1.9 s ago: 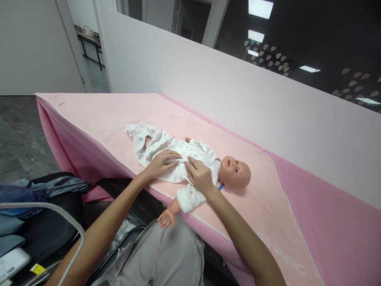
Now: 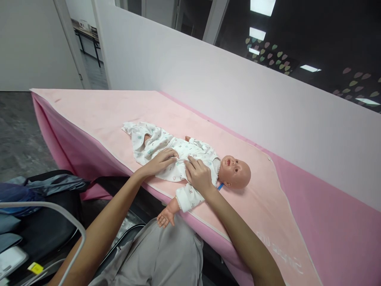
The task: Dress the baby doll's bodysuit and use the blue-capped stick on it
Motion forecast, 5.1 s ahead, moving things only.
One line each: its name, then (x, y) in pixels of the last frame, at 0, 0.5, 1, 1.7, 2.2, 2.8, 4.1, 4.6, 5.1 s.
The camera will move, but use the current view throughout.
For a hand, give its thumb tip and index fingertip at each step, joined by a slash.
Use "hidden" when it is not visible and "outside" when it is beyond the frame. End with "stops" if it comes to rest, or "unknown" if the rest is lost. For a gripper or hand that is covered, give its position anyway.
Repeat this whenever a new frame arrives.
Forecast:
blue-capped stick: (220, 187) (220, 187) (220, 187) (220, 187) (220, 187) (220, 187) (227, 127) (233, 142) (238, 135)
left hand: (177, 158)/(178, 160) (178, 159)/(179, 161) (179, 158)/(180, 160) (180, 162)/(182, 158) (185, 155)/(189, 154) (212, 148)/(212, 149) stops
right hand: (188, 167)/(185, 161) (188, 166)/(185, 160) (190, 165)/(187, 158) (190, 165)/(191, 153) (192, 166)/(193, 153) (215, 199)/(213, 190) (242, 121)/(245, 128) (243, 134)/(242, 132) (242, 134)/(240, 133)

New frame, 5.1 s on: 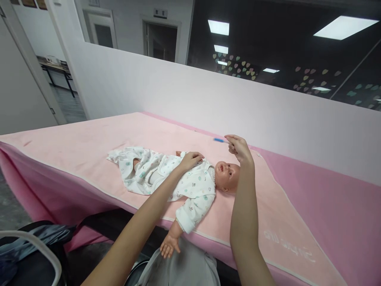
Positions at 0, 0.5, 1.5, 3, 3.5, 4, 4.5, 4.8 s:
blue-capped stick: (224, 141) (220, 142) (215, 147) (219, 142) (226, 146) (215, 151) (220, 148) (223, 145)

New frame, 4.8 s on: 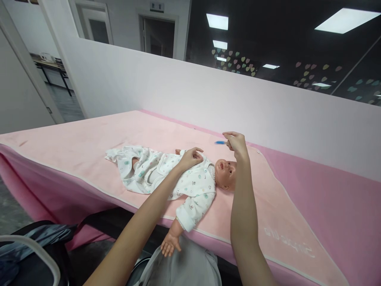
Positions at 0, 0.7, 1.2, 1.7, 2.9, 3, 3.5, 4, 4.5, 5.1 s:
blue-capped stick: (223, 143) (220, 148) (222, 145) (219, 151) (226, 145) (218, 149) (227, 146) (224, 148) (221, 149) (221, 170)
left hand: (202, 161)/(204, 153) (202, 161)/(204, 153) (202, 161)/(204, 153) (202, 161)/(204, 154) (202, 161)/(204, 154) (202, 161)/(204, 154) (202, 161)/(204, 154) (202, 161)/(204, 154) (202, 161)/(204, 154) (207, 175)/(209, 169)

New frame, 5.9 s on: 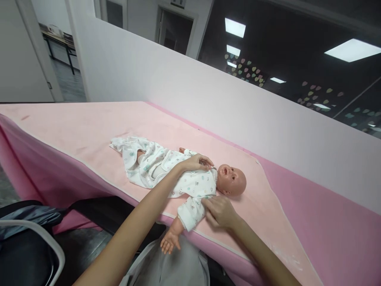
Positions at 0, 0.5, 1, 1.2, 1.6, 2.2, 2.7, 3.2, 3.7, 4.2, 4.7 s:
right hand: (208, 210)/(203, 205) (211, 186)/(206, 185) (203, 183)/(200, 184) (203, 183)/(200, 184) (201, 182)/(200, 184) (202, 180)/(201, 181) (203, 183)/(201, 185) stops

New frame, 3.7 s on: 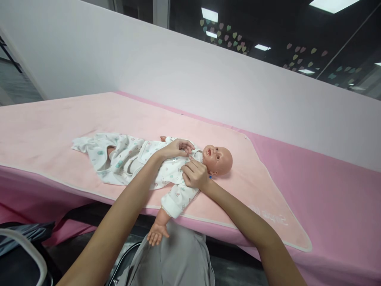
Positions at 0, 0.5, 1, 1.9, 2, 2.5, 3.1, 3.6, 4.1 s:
left hand: (189, 157)/(194, 151) (189, 157)/(193, 150) (190, 156)/(195, 149) (176, 163)/(177, 164) (176, 163)/(177, 164) (174, 161)/(177, 160) stops
right hand: (186, 170)/(184, 172) (184, 169)/(185, 173) (185, 170)/(183, 173) (183, 167)/(177, 160) (182, 167)/(177, 161) (181, 165)/(179, 165) (181, 165)/(178, 165) (182, 163)/(180, 163) (182, 162)/(180, 162)

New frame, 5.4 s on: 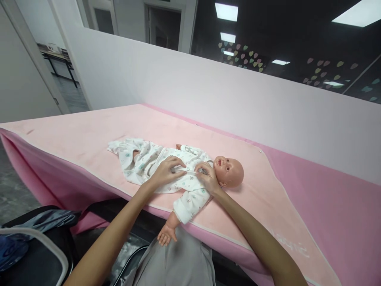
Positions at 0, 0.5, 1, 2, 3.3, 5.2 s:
left hand: (185, 171)/(186, 168) (173, 172)/(173, 171) (171, 168)/(171, 170) (171, 168)/(173, 169) (173, 173)/(170, 174) (193, 142)/(197, 148)
right hand: (197, 172)/(196, 173) (200, 175)/(198, 175) (199, 175)/(198, 175) (199, 174)/(197, 175) (198, 175)/(196, 175) (201, 149)/(204, 154)

